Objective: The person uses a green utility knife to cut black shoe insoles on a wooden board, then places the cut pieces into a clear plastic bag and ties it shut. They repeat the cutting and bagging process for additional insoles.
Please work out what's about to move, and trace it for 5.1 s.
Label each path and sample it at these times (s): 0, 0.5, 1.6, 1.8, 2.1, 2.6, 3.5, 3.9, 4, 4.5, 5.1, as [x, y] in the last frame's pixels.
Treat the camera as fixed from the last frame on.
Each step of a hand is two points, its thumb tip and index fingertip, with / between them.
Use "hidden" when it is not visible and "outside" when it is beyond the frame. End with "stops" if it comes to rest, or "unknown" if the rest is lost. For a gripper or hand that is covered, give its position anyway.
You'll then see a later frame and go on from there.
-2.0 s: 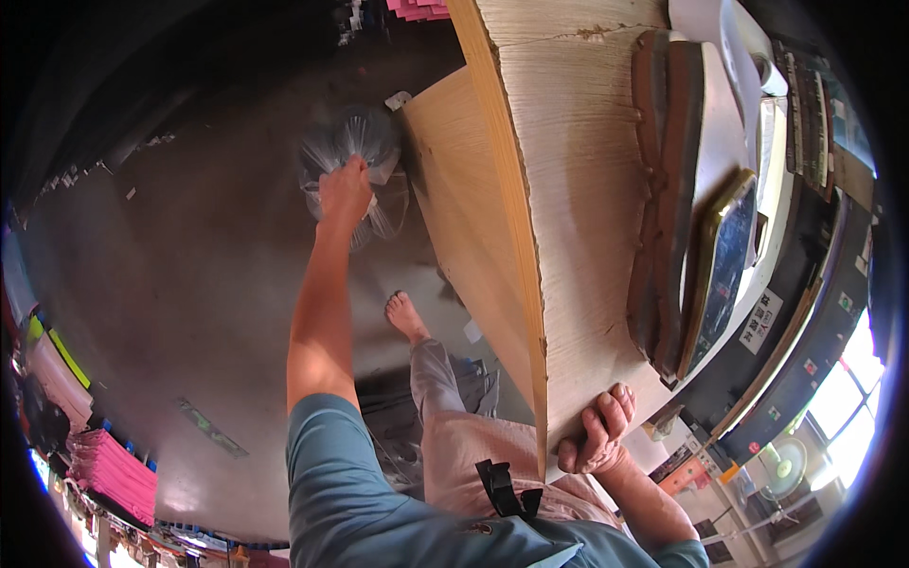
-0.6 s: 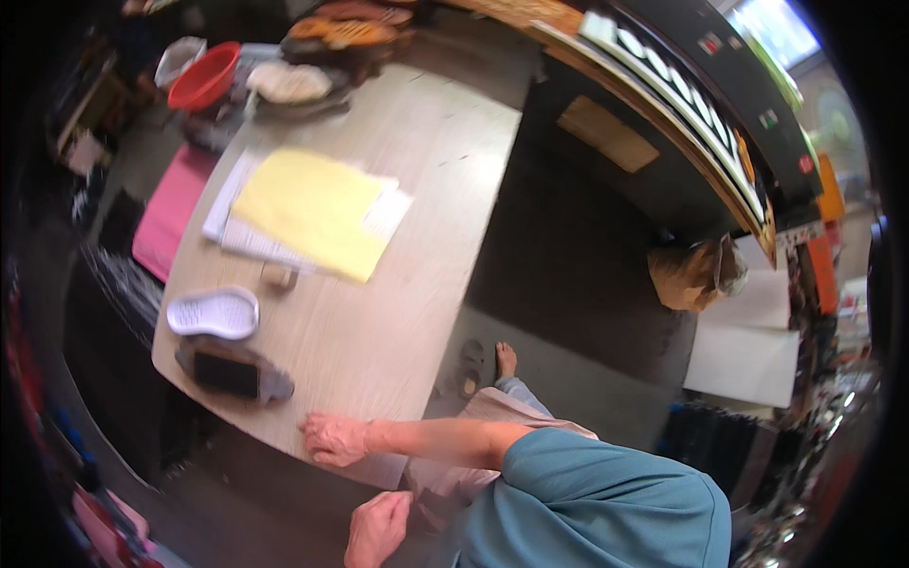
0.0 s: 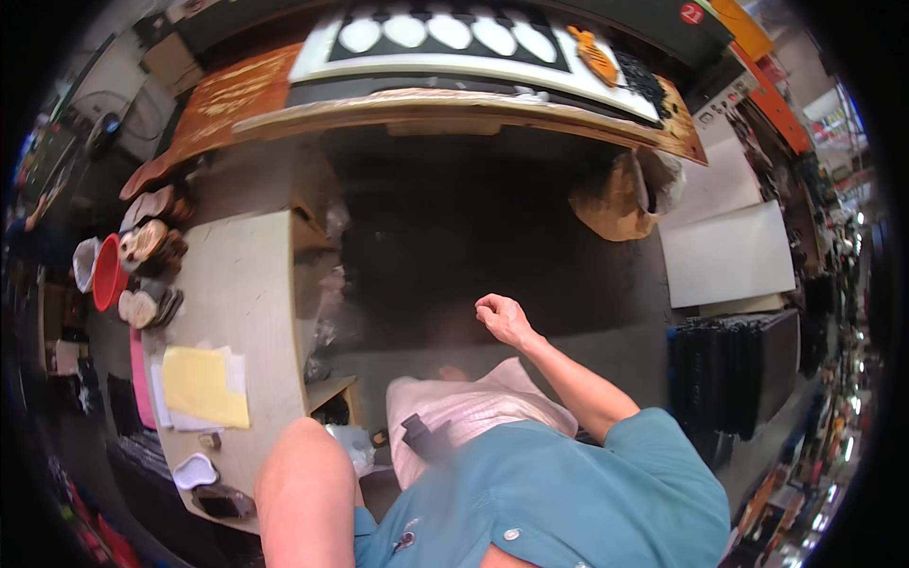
pile of black rubber scraps: [642, 81] [642, 81] [646, 67] [641, 72] [640, 79] [657, 89] [675, 107] [701, 124] [703, 127] [674, 107] [661, 102]
right hand: [478, 312]/[476, 313] [489, 251]/[487, 250] [632, 91]/[629, 84] [636, 78]/[635, 70] [604, 56]/[599, 49] [629, 60]/[622, 52] [658, 86]/[644, 86] [689, 114]/[683, 112] [695, 119]/[689, 118] [652, 86]/[647, 80] [622, 74]/[616, 70]

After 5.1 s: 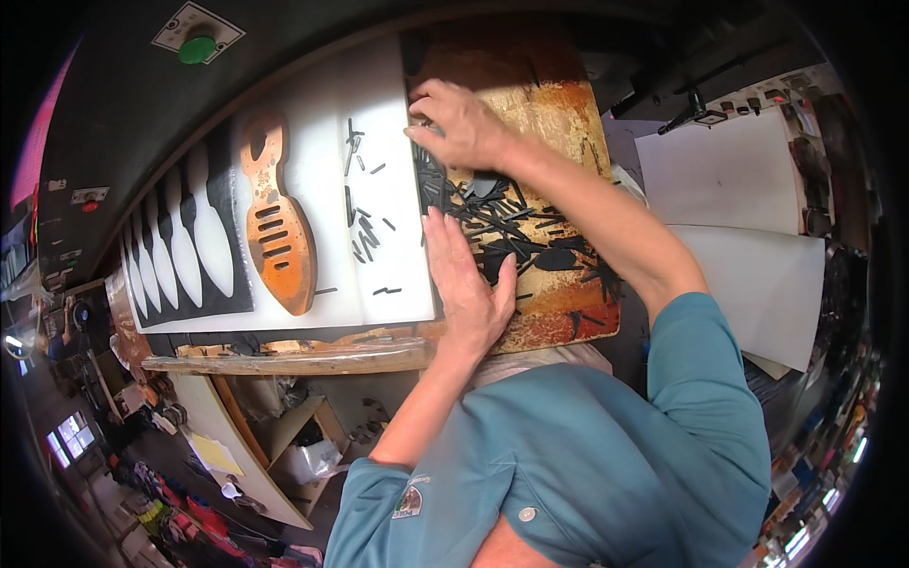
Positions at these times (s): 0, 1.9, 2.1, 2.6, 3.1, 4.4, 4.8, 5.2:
orange insole-shaped cutting die: [274, 220] [274, 220] [274, 220] [268, 221] [261, 207] [323, 228] [188, 281] [188, 281]
black rubber sheet with cutouts: [182, 241] [182, 241] [182, 241] [176, 261] [177, 268] [257, 229] [198, 263] [127, 333]
left hand: [503, 260]/[447, 216] [654, 248]/[642, 188] [672, 303]/[678, 243] [263, 300]/[233, 273] [246, 294]/[238, 285] [165, 293]/[157, 292] [163, 315]/[173, 323] [209, 432]/[211, 423]
right hand: [418, 134]/[419, 114] [656, 186]/[649, 172] [688, 171]/[682, 163] [323, 277]/[319, 208] [306, 254]/[319, 183] [375, 268]/[387, 215] [195, 305]/[206, 262] [170, 357]/[166, 340]

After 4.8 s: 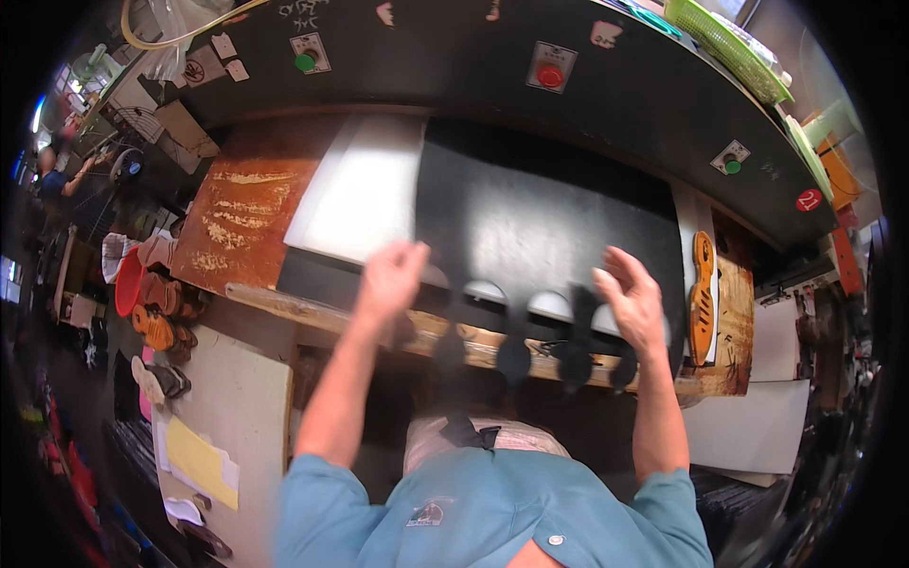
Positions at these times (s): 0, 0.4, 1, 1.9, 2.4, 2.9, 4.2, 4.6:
orange insole-shaped cutting die: [702, 298] [702, 298] [702, 298] [702, 298] [702, 298] [702, 298] [437, 164] [413, 160]
black rubber sheet with cutouts: [540, 241] [494, 225] [638, 273] [513, 273] [508, 251] [533, 239] [491, 215] [488, 216]
left hand: [424, 254]/[416, 273] [512, 436]/[512, 424] [477, 272]/[503, 271] [380, 165]/[377, 169] [382, 149]/[371, 141] [369, 169]/[358, 149] [373, 207]/[376, 187] [376, 205]/[377, 183]
right hand: [596, 276]/[609, 252] [463, 308]/[448, 284] [789, 537]/[827, 484] [677, 279]/[675, 286] [659, 222]/[662, 231] [651, 247]/[660, 241] [429, 220]/[456, 179] [402, 201]/[431, 161]

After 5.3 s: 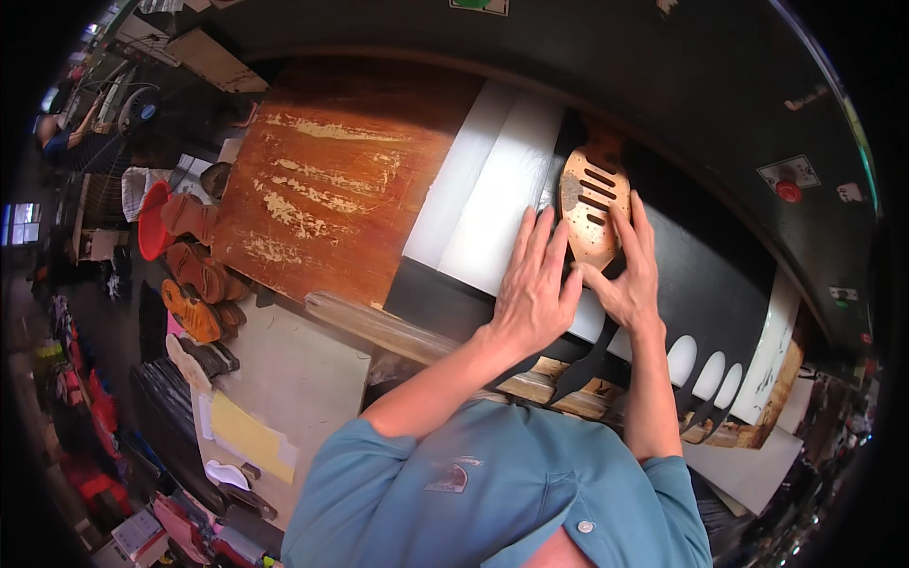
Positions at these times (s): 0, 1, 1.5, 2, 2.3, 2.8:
orange insole-shaped cutting die: [594, 196] [579, 206] [578, 222] [566, 220] [545, 225] [526, 212]
black rubber sheet with cutouts: [660, 277] [638, 297] [644, 327] [641, 338] [661, 343] [650, 311]
white cutting board: [490, 192] [472, 198] [469, 214] [468, 217] stops
left hand: [571, 272]/[561, 219] [488, 333]/[481, 301] [494, 326]/[483, 299] [491, 323]/[477, 295] [482, 313]/[470, 287] [462, 292]/[452, 272]
right hand: [588, 259]/[619, 211] [654, 352]/[688, 332] [574, 295]/[615, 265] [561, 277]/[596, 259] [575, 300]/[602, 275] unknown

